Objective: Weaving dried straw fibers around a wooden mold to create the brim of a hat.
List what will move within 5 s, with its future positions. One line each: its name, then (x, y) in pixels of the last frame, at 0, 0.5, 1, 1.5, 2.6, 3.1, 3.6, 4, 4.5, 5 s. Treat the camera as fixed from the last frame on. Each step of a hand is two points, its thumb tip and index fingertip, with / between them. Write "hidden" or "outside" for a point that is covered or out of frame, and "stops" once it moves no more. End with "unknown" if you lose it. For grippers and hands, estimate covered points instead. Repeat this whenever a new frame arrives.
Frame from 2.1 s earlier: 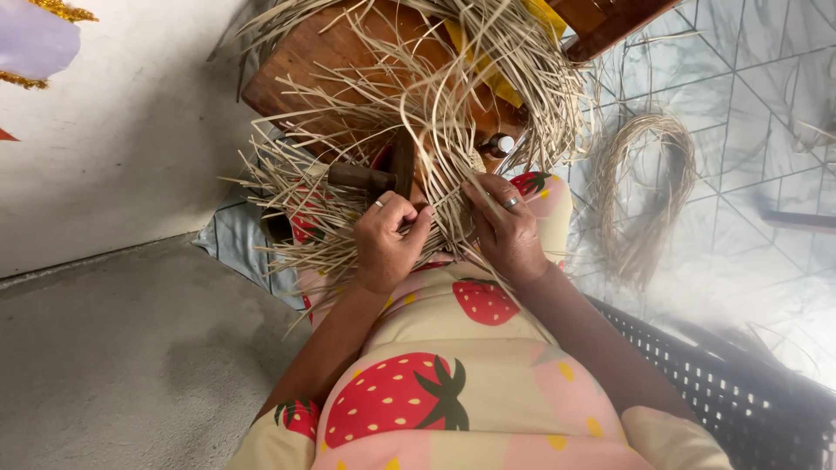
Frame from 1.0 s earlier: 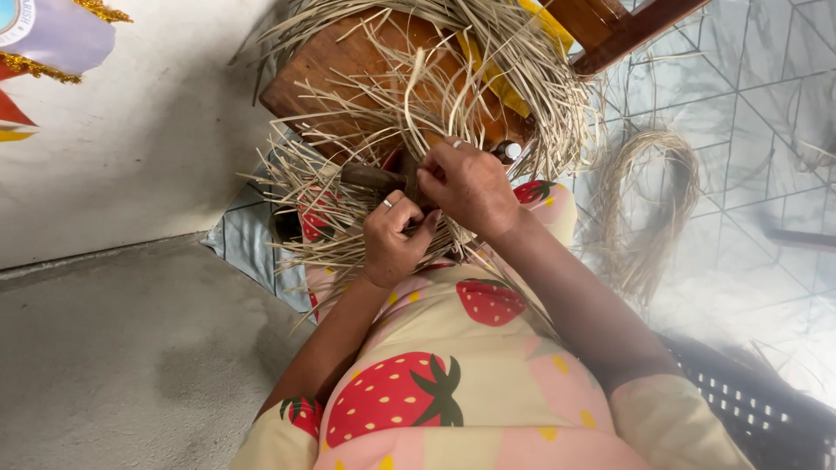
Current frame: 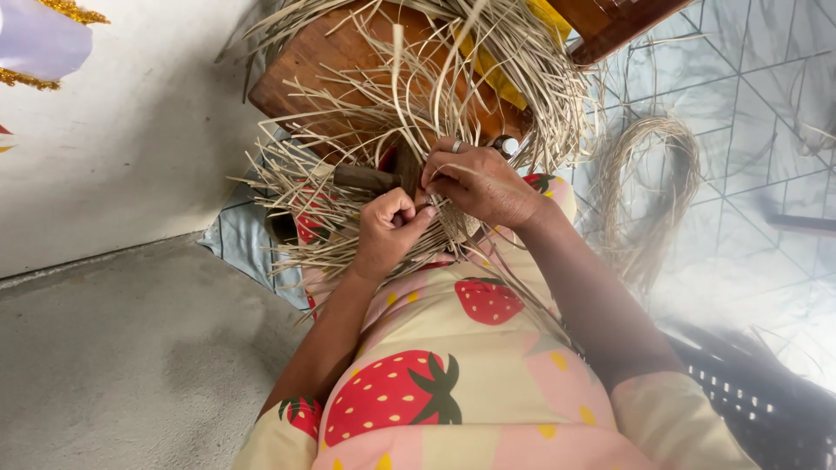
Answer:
partly woven straw hat: (447, 219) (447, 217) (455, 194) (456, 202) (447, 220) (453, 208) (378, 212) (344, 211) (468, 203) (457, 191)
left hand: (432, 212)/(410, 224) (431, 214)/(406, 226) (431, 210)/(408, 223) (429, 204)/(406, 216) (427, 207)/(405, 158) (440, 206)/(409, 151) (389, 226)/(357, 183) (317, 254)/(262, 207) (444, 207)/(414, 154) (435, 200)/(406, 151)
right hand: (425, 188)/(437, 190) (419, 178)/(433, 184) (447, 255)/(452, 251) (484, 212)/(481, 200) (433, 185)/(433, 185) (445, 175)/(447, 163) (376, 207)/(374, 197) (341, 275)/(358, 275) (492, 200)/(490, 190) (467, 222)/(467, 216)

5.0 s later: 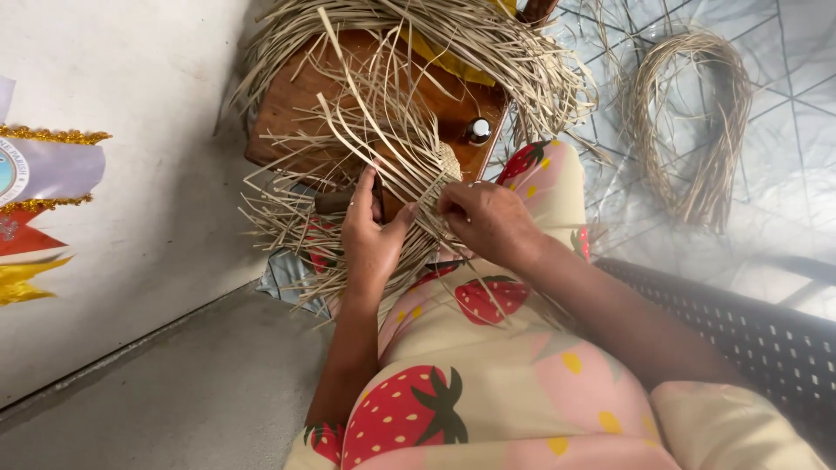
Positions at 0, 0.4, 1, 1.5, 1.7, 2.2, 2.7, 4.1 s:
partly woven straw hat: (428, 189) (422, 201) (431, 205) (431, 218) (432, 210) (432, 189) (435, 208) (428, 193)
left hand: (408, 205)/(368, 167) (412, 201)/(368, 163) (419, 202)/(377, 161) (422, 212)/(373, 166) (425, 208)/(373, 160) (420, 199)/(382, 154) (411, 196)/(389, 150) (417, 204)/(375, 141)
right hand: (449, 217)/(447, 210) (418, 207)/(423, 209) (379, 169)/(374, 162) (397, 187)/(407, 182) (398, 170)/(409, 175) (442, 221)/(452, 219) (401, 179)/(400, 184) (450, 221)/(450, 217)

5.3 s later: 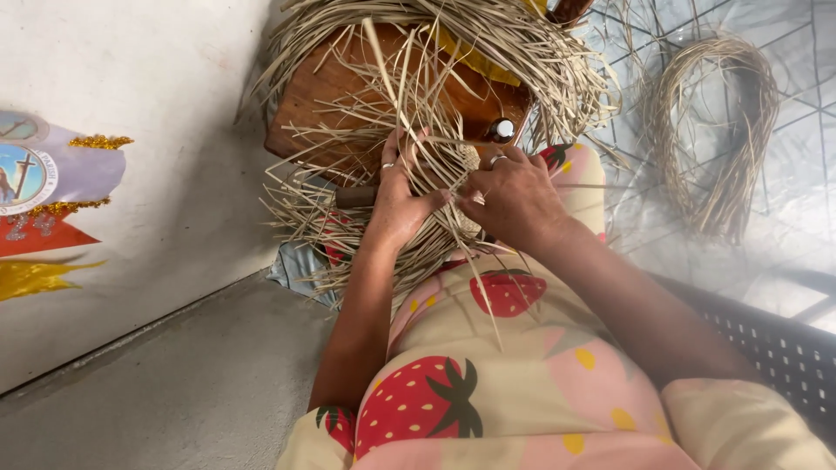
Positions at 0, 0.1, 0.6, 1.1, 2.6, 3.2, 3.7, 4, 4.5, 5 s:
partly woven straw hat: (444, 183) (446, 182) (445, 183) (454, 206) stops
left hand: (454, 192)/(431, 125) (453, 193)/(431, 126) (448, 193)/(433, 129) (450, 194)/(406, 137) (450, 192)/(422, 132) (450, 185)/(405, 120) (443, 190)/(391, 132) (458, 189)/(424, 129) (456, 192)/(442, 131) (455, 185)/(424, 117)
right hand: (460, 202)/(471, 197) (455, 212)/(473, 202) (456, 203)/(462, 219) (438, 170)/(435, 177) (463, 187)/(465, 178) (460, 180)/(465, 188) (431, 155)/(424, 164) (438, 167)/(436, 171) (450, 166)/(457, 169) (457, 185)/(461, 178)

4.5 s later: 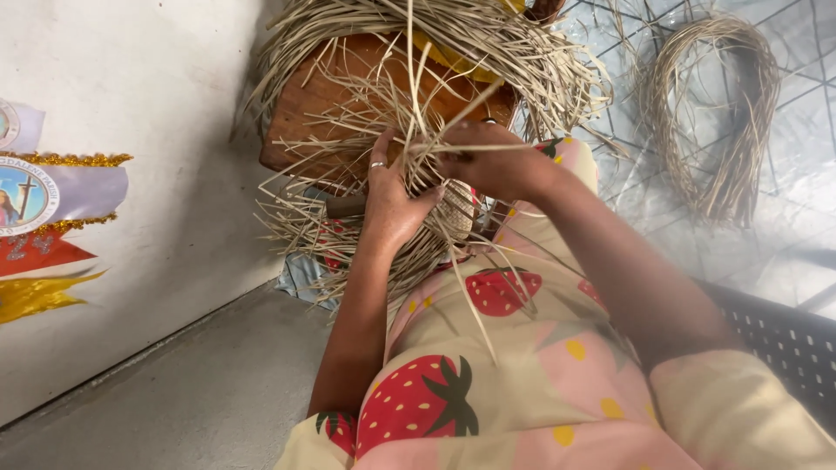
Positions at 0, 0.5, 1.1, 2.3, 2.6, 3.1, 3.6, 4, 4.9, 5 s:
left hand: (444, 192)/(426, 134) (442, 186)/(407, 122) (447, 184)/(393, 117) (444, 187)/(417, 133) (448, 192)/(413, 143) (450, 184)/(417, 128) (446, 180)/(423, 153) (446, 185)/(430, 164) (442, 188)/(431, 147) (442, 187)/(429, 148)
right hand: (434, 168)/(442, 170) (439, 186)/(443, 179) (436, 167)/(440, 173) (432, 171)/(428, 160) (416, 160)/(413, 148) (449, 201)/(444, 188) (458, 187)/(473, 193) (424, 170)/(427, 169) (435, 163)/(451, 154) (431, 166)/(443, 161)

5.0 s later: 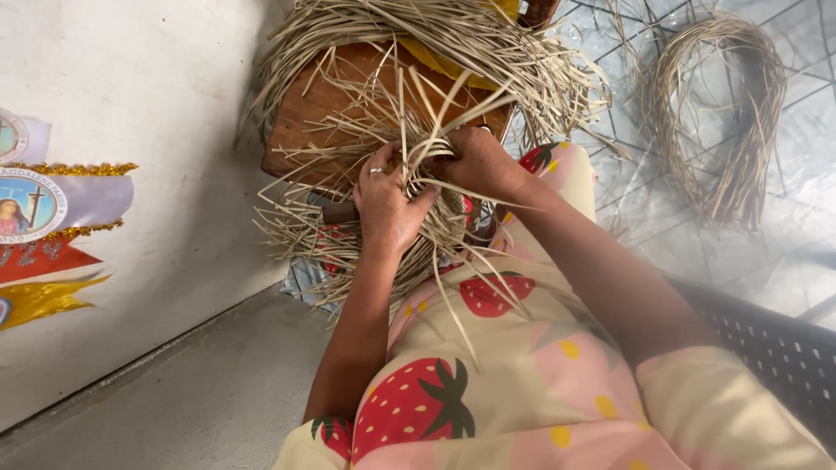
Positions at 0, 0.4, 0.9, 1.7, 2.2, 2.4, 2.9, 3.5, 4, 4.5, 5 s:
partly woven straw hat: (441, 202) (444, 206) (441, 200) (443, 201) (444, 198) (444, 200) (444, 201) (449, 192) (431, 193) (416, 200) (416, 187)
left hand: (435, 191)/(422, 153) (440, 197)/(418, 162) (438, 182)/(408, 134) (447, 183)/(421, 171) (440, 184)/(423, 145) (440, 182)/(423, 147) (446, 182)/(411, 128) (444, 176)/(450, 155) (337, 148)/(327, 145) (353, 205)/(332, 195) (384, 254)/(386, 256)
right hand: (423, 171)/(435, 165) (408, 174)/(422, 170) (441, 203)/(460, 202) (423, 169)/(432, 168) (429, 171)/(447, 169) (433, 186)/(437, 169) (439, 156)/(432, 150) (461, 252)/(465, 241) (485, 244)/(480, 199) (441, 215)/(439, 198) (373, 251)/(382, 242)

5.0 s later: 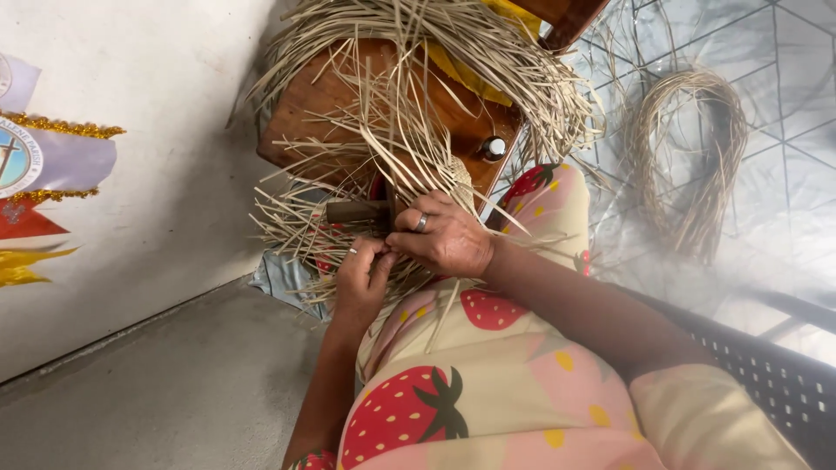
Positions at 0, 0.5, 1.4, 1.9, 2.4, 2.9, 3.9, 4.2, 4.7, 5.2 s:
partly woven straw hat: (428, 189) (432, 186) (431, 183) (436, 177) (433, 178) (433, 184) (443, 201) (432, 197) (443, 205) (443, 201)
left hand: (389, 253)/(389, 255) (345, 265)/(329, 259) (507, 242)/(499, 207) (487, 237)/(475, 197) (481, 232)/(480, 206) (479, 255)/(483, 233) (448, 307)/(496, 315) (482, 234)/(481, 210) (502, 252)/(510, 216) (435, 210)/(428, 213)
right hand: (387, 248)/(396, 241) (408, 239)/(402, 241) (437, 163)/(452, 161) (462, 160)/(458, 151) (461, 181)/(462, 179) (459, 179)/(461, 175) (447, 177)/(455, 173) (448, 164)/(455, 165) (377, 366)/(376, 355) (440, 239)/(446, 213)

